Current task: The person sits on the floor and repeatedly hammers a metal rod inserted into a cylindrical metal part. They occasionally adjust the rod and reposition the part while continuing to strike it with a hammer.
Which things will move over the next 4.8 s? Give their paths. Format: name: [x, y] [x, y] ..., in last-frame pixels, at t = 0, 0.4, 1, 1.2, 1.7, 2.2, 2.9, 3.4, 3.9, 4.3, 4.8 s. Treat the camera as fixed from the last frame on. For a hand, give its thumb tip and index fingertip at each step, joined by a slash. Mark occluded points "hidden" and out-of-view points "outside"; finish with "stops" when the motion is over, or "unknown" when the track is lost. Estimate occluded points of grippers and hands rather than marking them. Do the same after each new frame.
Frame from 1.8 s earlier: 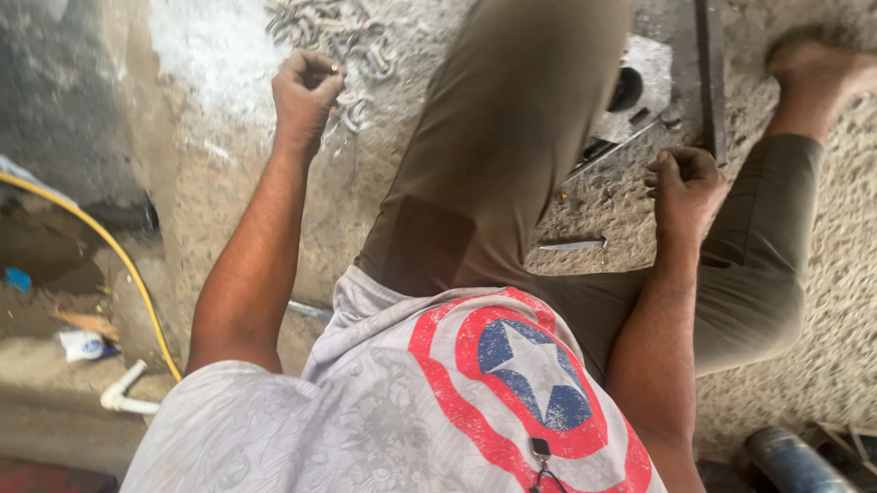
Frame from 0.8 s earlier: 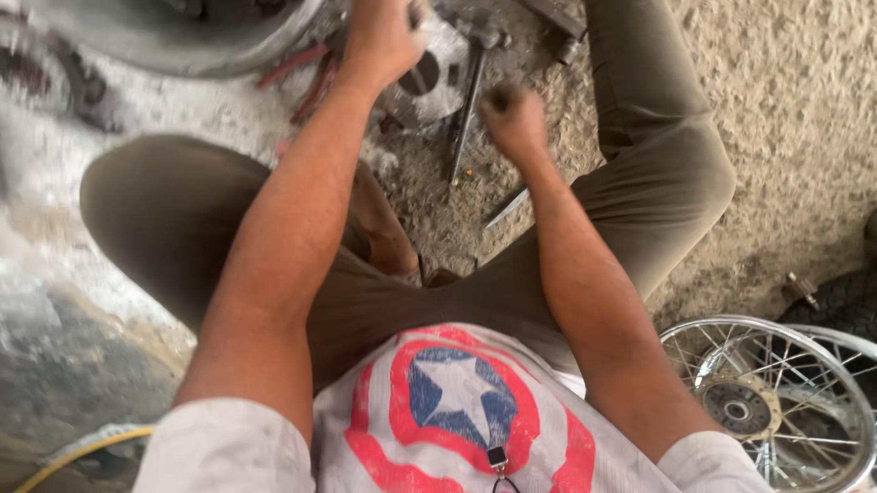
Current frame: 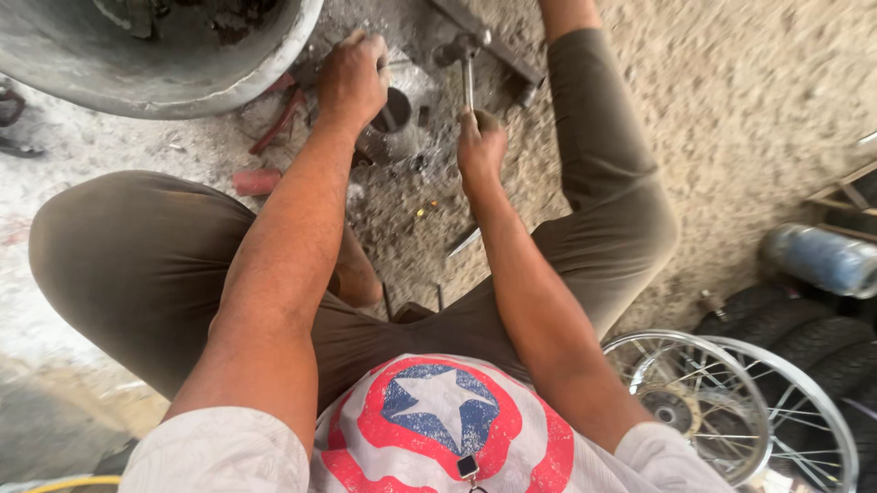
metal-handled hammer: [469, 85] [469, 97] [440, 110] [494, 90] [459, 91] [428, 93] [443, 92] [430, 95] [473, 69] [471, 70] [492, 80]
small metal rod: [396, 62] [394, 62] hidden hidden hidden [378, 56] [388, 67] [388, 65] [417, 78] [445, 85] [450, 94]
left hand: [384, 66]/[382, 59] [379, 68]/[380, 64] [379, 59]/[383, 56] [378, 68]/[383, 55] [362, 64]/[369, 38] [375, 70]/[375, 37] [385, 61]/[382, 54] [384, 62]/[379, 50] [402, 70]/[405, 69] [445, 86]/[443, 80] [451, 95]/[451, 86]
right hand: [465, 100]/[457, 109] [450, 123]/[447, 137] [437, 135]/[434, 143] [467, 108]/[463, 129] [446, 114]/[442, 130] [423, 110]/[427, 136] [433, 105]/[430, 122] [428, 108]/[425, 124] [439, 97]/[445, 98] [440, 100]/[442, 93] [457, 83]/[462, 88]

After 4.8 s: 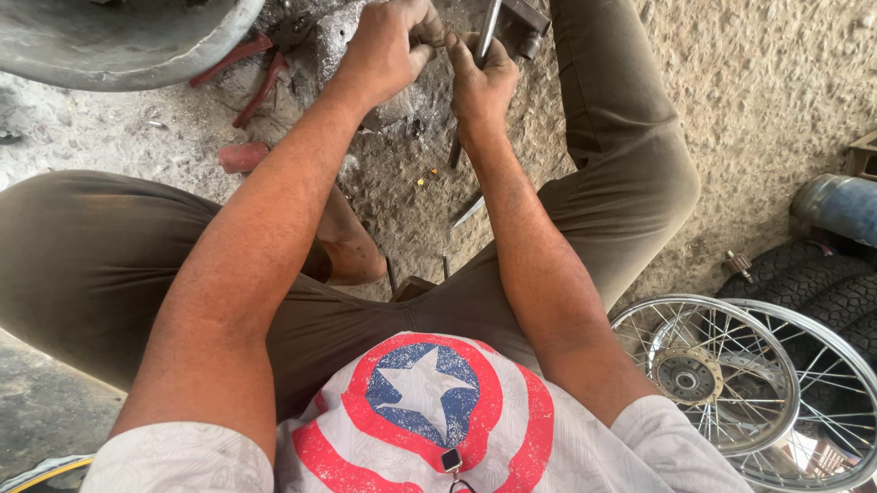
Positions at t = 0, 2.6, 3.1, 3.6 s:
metal-handled hammer: [489, 25] [433, 36] [434, 42] [426, 45]
small metal rod: [441, 42] hidden [371, 11] hidden
right hand: [448, 29]/[455, 35] [427, 68]/[430, 86] [429, 76]/[427, 81] [422, 68]/[426, 85]

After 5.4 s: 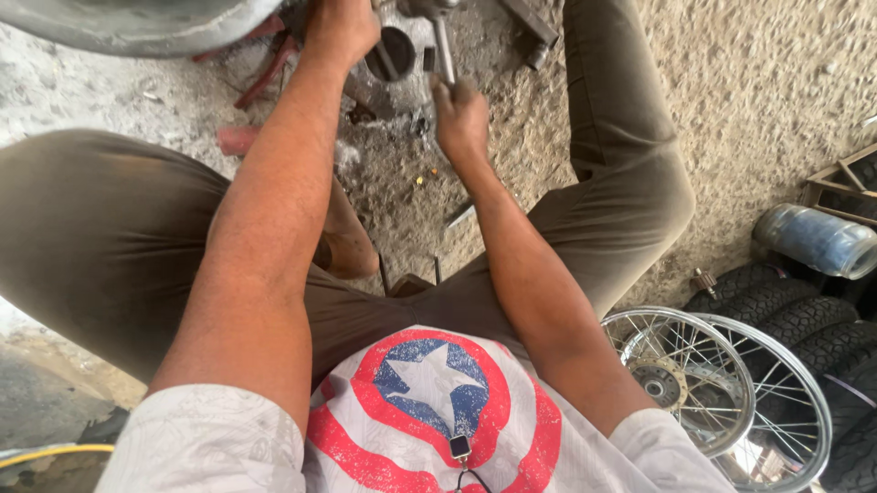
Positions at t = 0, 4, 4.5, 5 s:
metal-handled hammer: [443, 44] [443, 15] [438, 23] [450, 30]
right hand: [439, 66]/[436, 80] [436, 40]/[439, 69] [432, 46]/[435, 73] [444, 59]/[442, 73]

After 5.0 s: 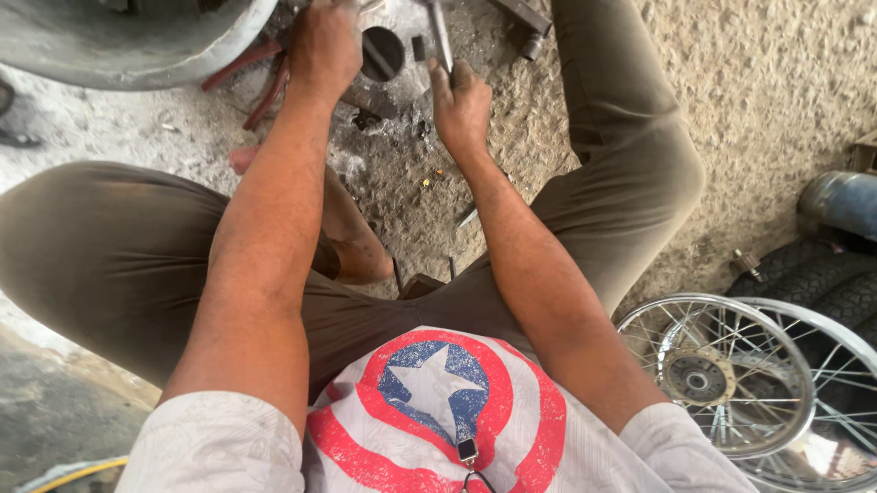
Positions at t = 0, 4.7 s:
metal-handled hammer: [438, 30] [435, 61]

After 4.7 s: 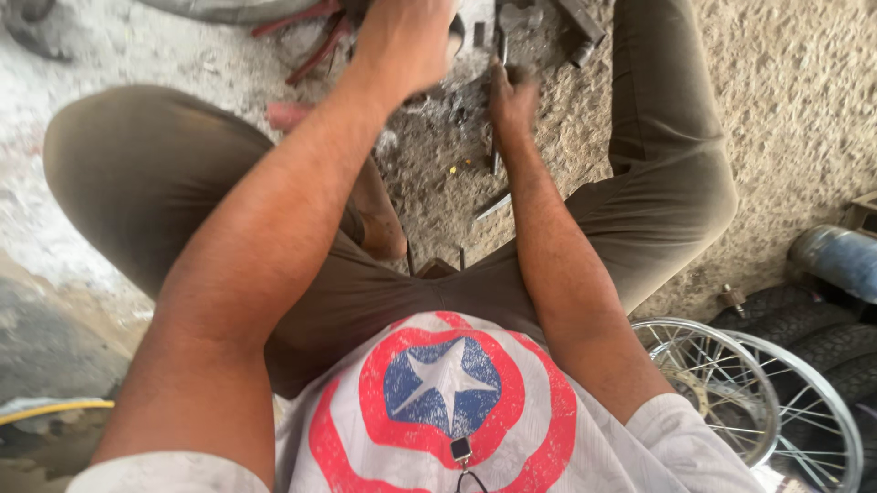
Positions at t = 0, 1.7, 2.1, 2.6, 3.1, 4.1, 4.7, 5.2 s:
metal-handled hammer: [502, 49] [540, 77] [540, 77] [540, 77] [540, 77] [541, 12] outside outside
small metal rod: hidden hidden [543, 26] [518, 34] [512, 48] outside stops
cylindrical metal part with central hole: [455, 38] [429, 21] [446, 11] stops
left hand: [463, 33]/[450, 11] [414, 53]/[428, 27] [453, 91]/[445, 40] [520, 44]/[517, 23] [518, 53]/[522, 31] outside outside outside
right hand: [489, 42]/[486, 54] [569, 16]/[568, 19] [558, 23]/[563, 24] [542, 21]/[537, 32] [526, 31]/[513, 27] [510, 26]/[511, 43] [529, 10]/[512, 34] [543, 4]/[523, 30]

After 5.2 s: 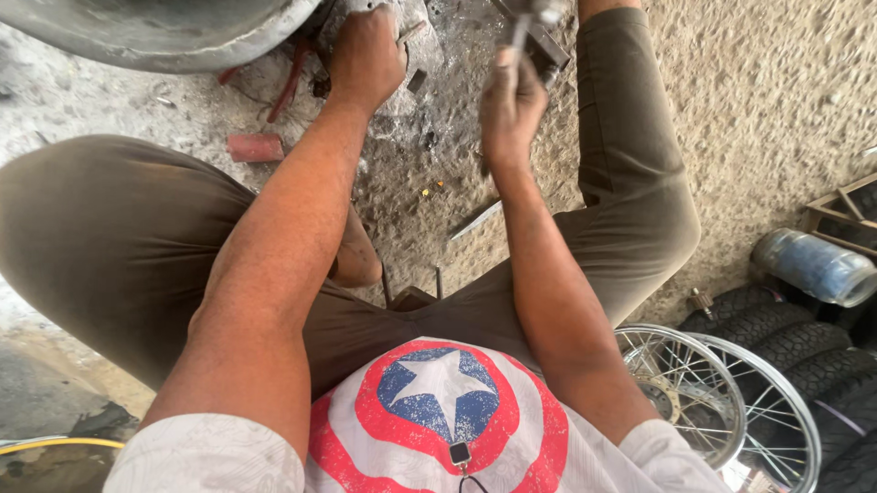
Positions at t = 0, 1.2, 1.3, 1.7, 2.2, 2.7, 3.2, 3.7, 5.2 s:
metal-handled hammer: [521, 33] [462, 61] [452, 70] [452, 59] [453, 67] [456, 63] [470, 60] [470, 57] [490, 57]
left hand: [402, 29]/[399, 20] [402, 38]/[396, 29] [393, 38]/[397, 27] [402, 42]/[396, 39] [397, 48]/[397, 42] [391, 38]/[397, 37] [403, 40]/[401, 39] [397, 48]/[398, 45] [405, 38]/[402, 40]
right hand: [501, 42]/[483, 65] [438, 68]/[440, 97] [436, 74]/[436, 100] [434, 68]/[436, 88] [438, 80]/[437, 94] [436, 69]/[434, 89] [447, 50]/[447, 87] [448, 57]/[444, 84] [469, 58]/[464, 84]

